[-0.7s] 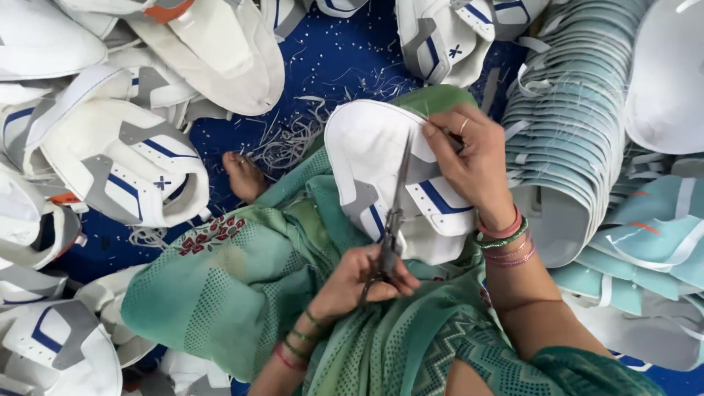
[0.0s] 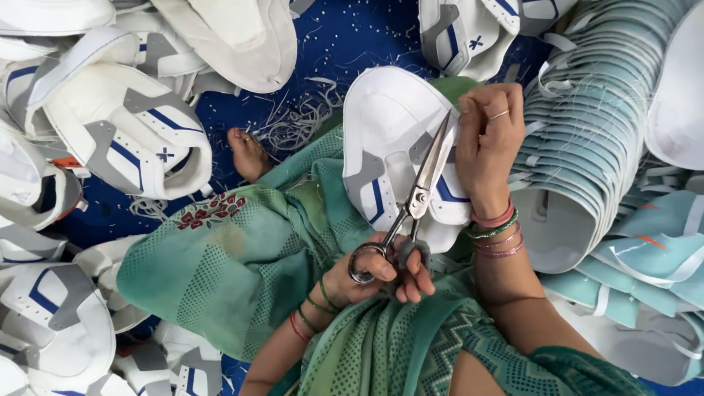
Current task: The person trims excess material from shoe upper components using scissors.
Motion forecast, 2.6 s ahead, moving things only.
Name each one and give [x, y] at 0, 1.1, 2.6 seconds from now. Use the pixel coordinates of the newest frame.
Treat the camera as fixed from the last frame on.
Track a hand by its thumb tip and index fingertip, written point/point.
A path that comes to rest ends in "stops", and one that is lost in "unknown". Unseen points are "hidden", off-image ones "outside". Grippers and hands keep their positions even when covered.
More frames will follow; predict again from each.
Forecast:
metal scissors: [416, 206] [344, 127] [255, 117]
white shoe upper with grey and blue trim: [398, 154] [426, 142] [388, 175]
left hand: [388, 267]/[411, 266] [372, 172]/[352, 144] [295, 180]/[314, 153]
right hand: [469, 101]/[471, 102] [455, 108]/[453, 83] [450, 214]/[445, 205]

